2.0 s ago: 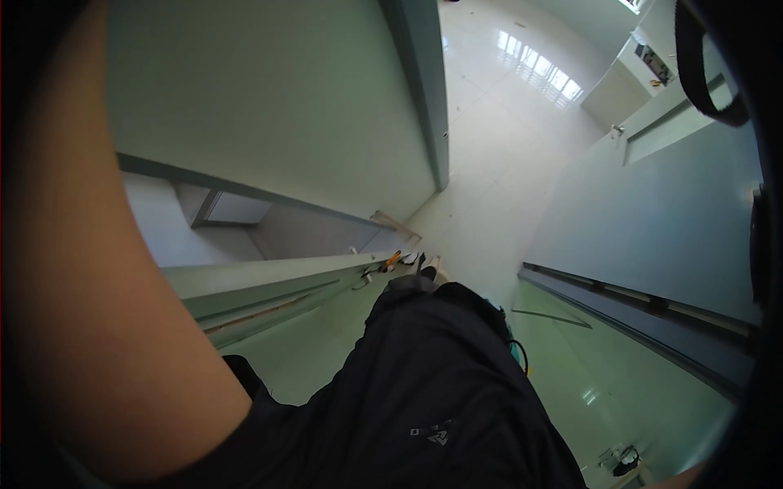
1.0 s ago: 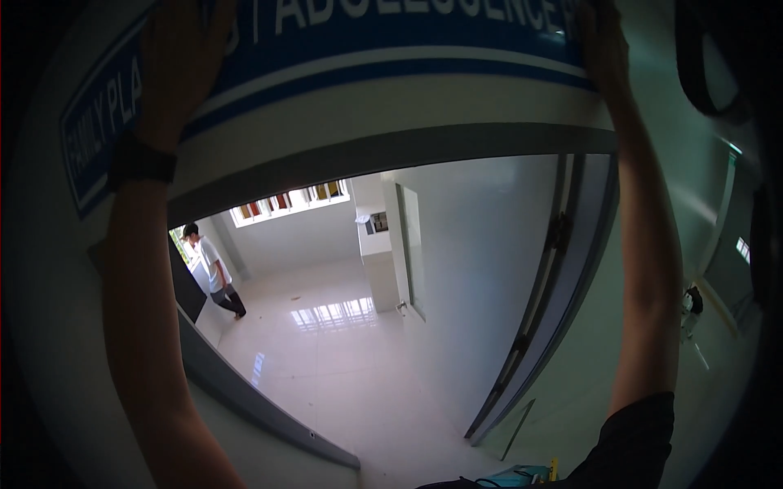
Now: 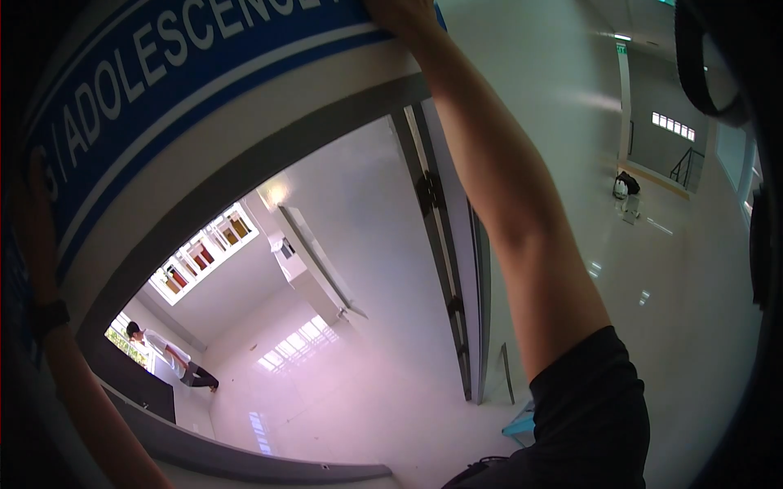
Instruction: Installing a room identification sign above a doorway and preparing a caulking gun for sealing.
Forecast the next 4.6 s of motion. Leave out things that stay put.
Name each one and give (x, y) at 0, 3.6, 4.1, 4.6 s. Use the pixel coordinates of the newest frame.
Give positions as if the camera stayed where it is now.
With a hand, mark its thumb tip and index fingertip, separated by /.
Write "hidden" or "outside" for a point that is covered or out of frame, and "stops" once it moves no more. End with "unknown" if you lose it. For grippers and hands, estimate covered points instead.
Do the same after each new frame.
white cloth rag: hidden (640, 246) (640, 246) (633, 321)
right hand: outside (649, 309)/(649, 311) (618, 296)/(623, 299) (629, 315)/(625, 320)

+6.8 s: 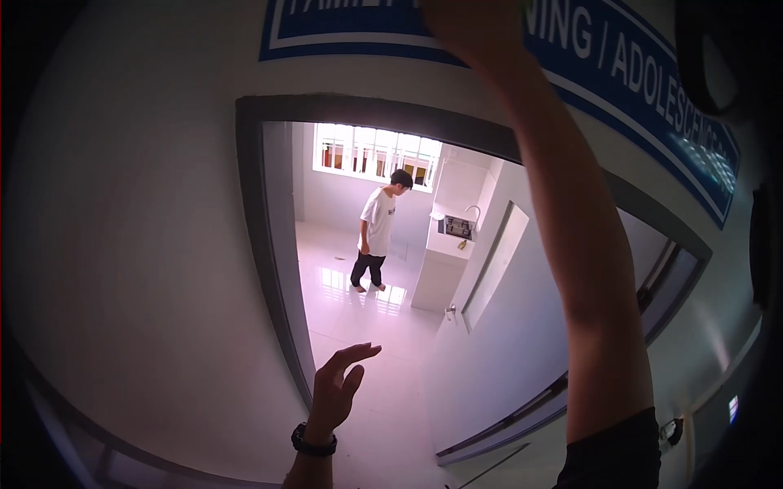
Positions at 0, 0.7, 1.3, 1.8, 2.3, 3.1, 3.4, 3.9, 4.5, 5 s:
white cloth rag: hidden hidden (721, 157) (663, 275) (577, 361) (430, 454) outside outside outside outside
left hand: (361, 366)/(368, 346) (307, 412)/(309, 392) (377, 406)/(378, 390) (426, 426)/(426, 411) (373, 476)/(374, 467) outside outside outside outside outside
right hand: outside outside (715, 152)/(719, 151) unknown

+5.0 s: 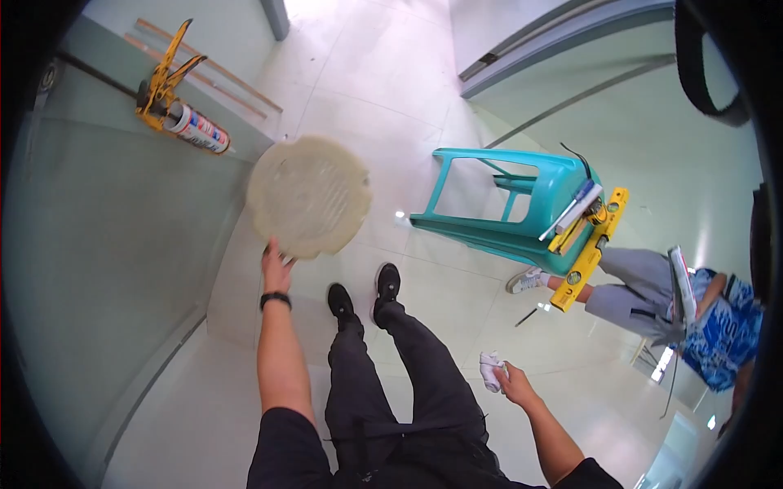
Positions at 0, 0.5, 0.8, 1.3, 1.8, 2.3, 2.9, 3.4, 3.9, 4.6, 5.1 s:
white cloth rag: (492, 370) (512, 405) (588, 388) (628, 344) (607, 345) (591, 350) (510, 335) (510, 328) (610, 335) (656, 347) (645, 369)
beige plastic stool: (308, 196) (258, 256) (262, 265) stops
bunch of tape measure, marker and utility knife: (579, 216) (579, 216) (579, 216) (579, 216) (593, 210) (553, 238) (243, 260) (236, 261) (253, 281) stops
black pen-shaped glass cutter: hidden hidden hidden hidden hidden hidden hidden hidden (637, 279) (669, 294) (687, 335)
left hand: (266, 239)/(271, 238) (282, 321)/(263, 309) (503, 347)/(483, 317) (628, 246)/(643, 210) (607, 221)/(622, 201) (576, 267)/(586, 229) (273, 264)/(242, 261) (273, 262)/(237, 254) (615, 289)/(614, 262) (692, 304)/(683, 293) (697, 349)/(699, 339)
right hand: (492, 368)/(499, 363) (521, 407)/(520, 397) (598, 395)/(588, 387) (637, 344)/(626, 342) (618, 344)/(606, 343) (604, 351)/(593, 352) (529, 335)/(523, 337) (529, 331)/(522, 330) (621, 342)/(612, 339) (666, 348)/(656, 340) (655, 367)/(646, 362)

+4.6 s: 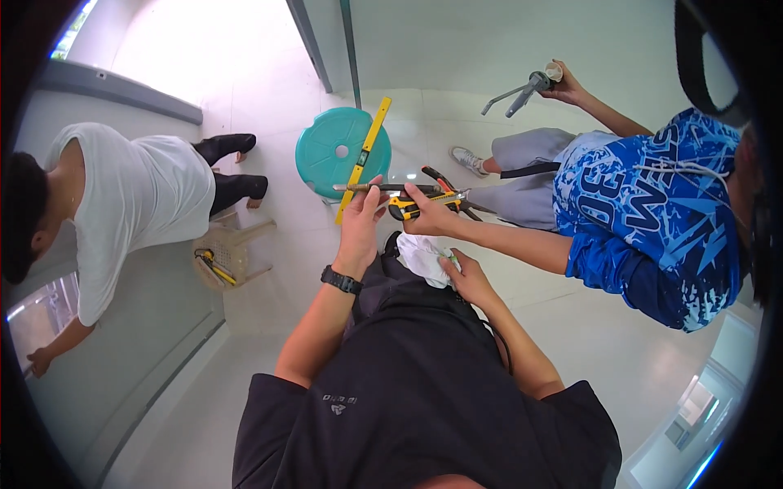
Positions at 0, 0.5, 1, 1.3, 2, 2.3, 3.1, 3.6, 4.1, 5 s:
white cloth rag: (422, 258) (413, 287) (375, 313) (334, 307) (337, 289) (345, 294) (350, 267) (336, 224) (335, 73) (370, 38)
black pen-shaped glass cutter: (377, 187) (326, 232) (229, 314) (227, 289) (217, 247) (220, 246) (220, 236) stops
left hand: (375, 189)/(381, 179) (315, 247)/(319, 234) (224, 313)/(229, 310) (227, 285)/(225, 284) (223, 252)/(218, 250) (227, 250)/(223, 249) (330, 246)/(333, 240) (318, 214)/(327, 206) (324, 39)/(343, 56) outside/(386, 18)
right hand: (443, 260)/(450, 251) (425, 286)/(427, 281) (378, 313)/(382, 306) (342, 305)/(351, 300) (344, 288)/(350, 291) (351, 292)/(357, 294) (357, 276)/(365, 266) (366, 252)/(364, 219) (355, 179)/(365, 166) (347, 96)/(369, 83)

